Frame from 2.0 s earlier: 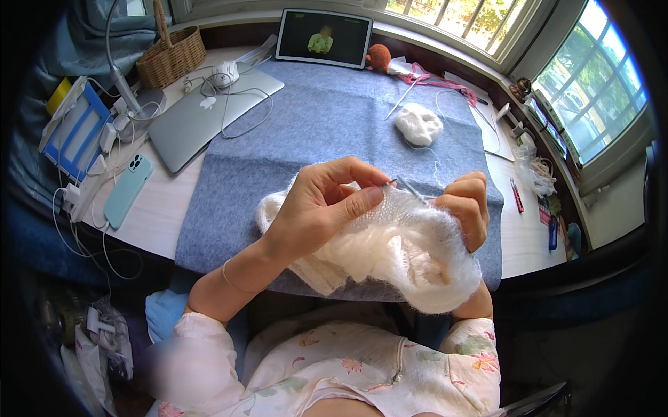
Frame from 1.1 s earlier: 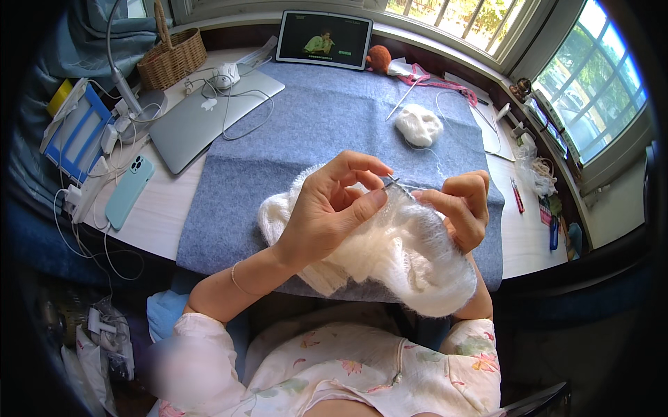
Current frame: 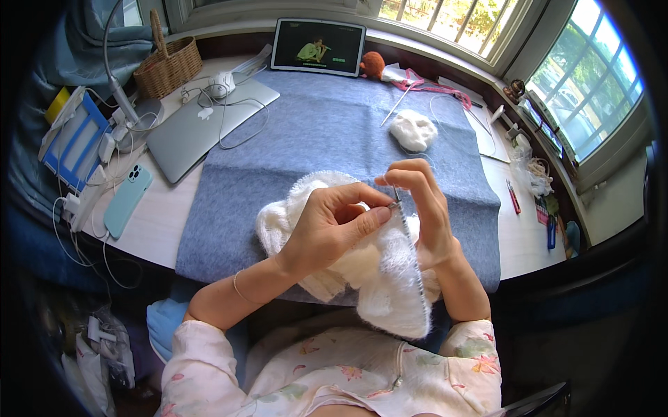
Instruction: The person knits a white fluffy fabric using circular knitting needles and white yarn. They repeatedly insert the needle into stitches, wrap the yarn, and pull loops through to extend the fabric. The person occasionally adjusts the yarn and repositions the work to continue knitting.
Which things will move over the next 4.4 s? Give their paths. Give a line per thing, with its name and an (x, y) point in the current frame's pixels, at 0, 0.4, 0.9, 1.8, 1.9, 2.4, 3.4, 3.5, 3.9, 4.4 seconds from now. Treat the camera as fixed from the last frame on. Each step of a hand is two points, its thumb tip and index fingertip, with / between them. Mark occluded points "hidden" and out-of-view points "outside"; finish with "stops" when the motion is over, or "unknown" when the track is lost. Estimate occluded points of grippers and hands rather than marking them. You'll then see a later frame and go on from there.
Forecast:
white fluffy knitted fabric: (371, 259) (379, 253) (381, 257) (242, 93) (351, 176) (353, 264) (354, 244) (352, 241) (349, 253) (349, 253)
white yarn ball: (413, 130) (413, 130) (413, 130) (413, 130) (413, 130) (413, 130) (403, 129) (400, 130) (476, 77) (526, 131)
circular knitting needles: (399, 203) (388, 194) (407, 214) (405, 245) (405, 249) (403, 266) (385, 283) (383, 284) (361, 308) (361, 308)
left hand: (383, 214)/(389, 206) (373, 201)/(380, 187) (382, 207)/(392, 197) unknown
right hand: (377, 247)/(393, 181) (392, 234)/(407, 204) (392, 226)/(405, 210) (509, 155)/(427, 40) (529, 162)/(437, 71) (551, 94)/(511, 91) (416, 123)/(422, 135) (412, 120)/(417, 127) (485, 84)/(493, 78) (548, 134)/(542, 118)

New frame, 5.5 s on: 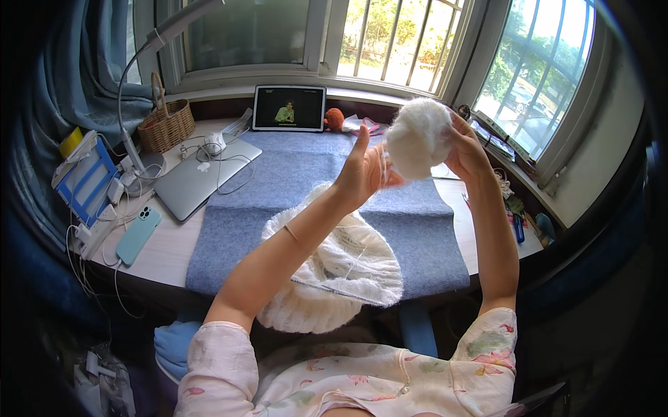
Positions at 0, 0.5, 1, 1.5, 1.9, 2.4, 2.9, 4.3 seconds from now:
white yarn ball: (420, 138) (500, 165) (461, 142) (444, 144) (537, 226) (411, 126) (387, 152) (387, 152)
left hand: (358, 124)/(399, 145) (220, 130)/(226, 145) (272, 107)/(298, 115) (332, 137)/(342, 158) (185, 135)/(193, 135) (352, 32)/(368, 56) (481, 46)/(452, 72) (303, 198)/(308, 192)
right hand: (444, 125)/(430, 107) (515, 168)/(514, 167) (480, 139)/(473, 133) (464, 139)/(454, 129) (540, 216)/(539, 223) (430, 127)/(423, 128) (454, 127)/(405, 116) (413, 180)/(415, 165)

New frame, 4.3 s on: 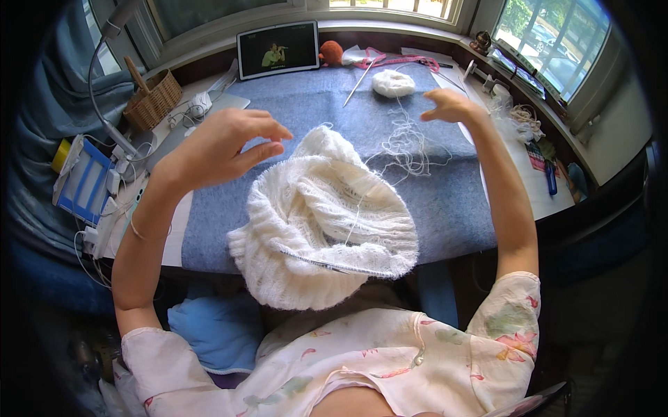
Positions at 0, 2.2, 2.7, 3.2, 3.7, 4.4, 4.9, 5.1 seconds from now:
white fluffy knitted fabric: (326, 224) (301, 231) (289, 239) (313, 169) (289, 139) (291, 232) (298, 232) (300, 230)
circular knitting needles: (329, 265) (282, 240) (300, 180) (316, 58) (267, 25) (288, 199) (294, 180) (310, 165)
left hand: (276, 155)/(283, 145) (264, 239)/(263, 230) (288, 188)/(278, 183) (228, 129)/(272, 114) (153, 84)/(170, 110) (277, 209)/(262, 206) (289, 188)/(279, 177) (304, 174)/(299, 163)
right hand: (425, 114)/(427, 96) (331, 176)/(358, 257) (297, 192)/(305, 156) (375, 40)/(393, 60) (416, 7)/(422, 37) (300, 203)/(324, 193) (301, 186)/(324, 180) (312, 171)/(328, 169)

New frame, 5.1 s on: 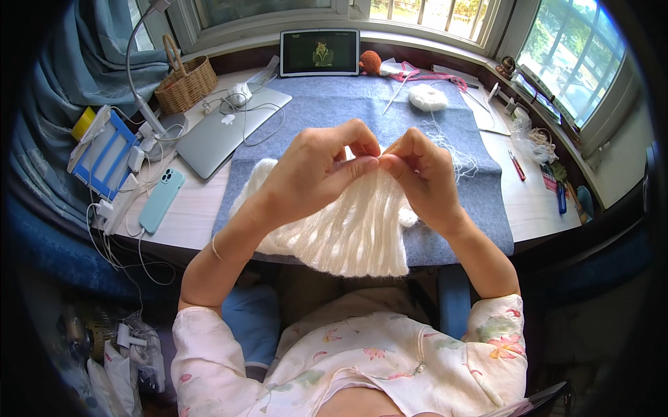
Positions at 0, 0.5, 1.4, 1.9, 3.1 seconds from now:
white fluffy knitted fabric: (344, 221) (358, 191) (364, 201) (361, 210) (358, 207)
circular knitting needles: (379, 156) (388, 138) (399, 159) (401, 166) (396, 151)
left hand: (373, 163)/(369, 153) (369, 137)/(371, 130) (373, 171)/(380, 159) (389, 178)/(397, 173) (373, 173)/(387, 156)
right hand: (379, 162)/(391, 163) (398, 168)/(395, 148) (412, 181)/(414, 160) (391, 168)/(384, 145) (404, 183)/(412, 161)

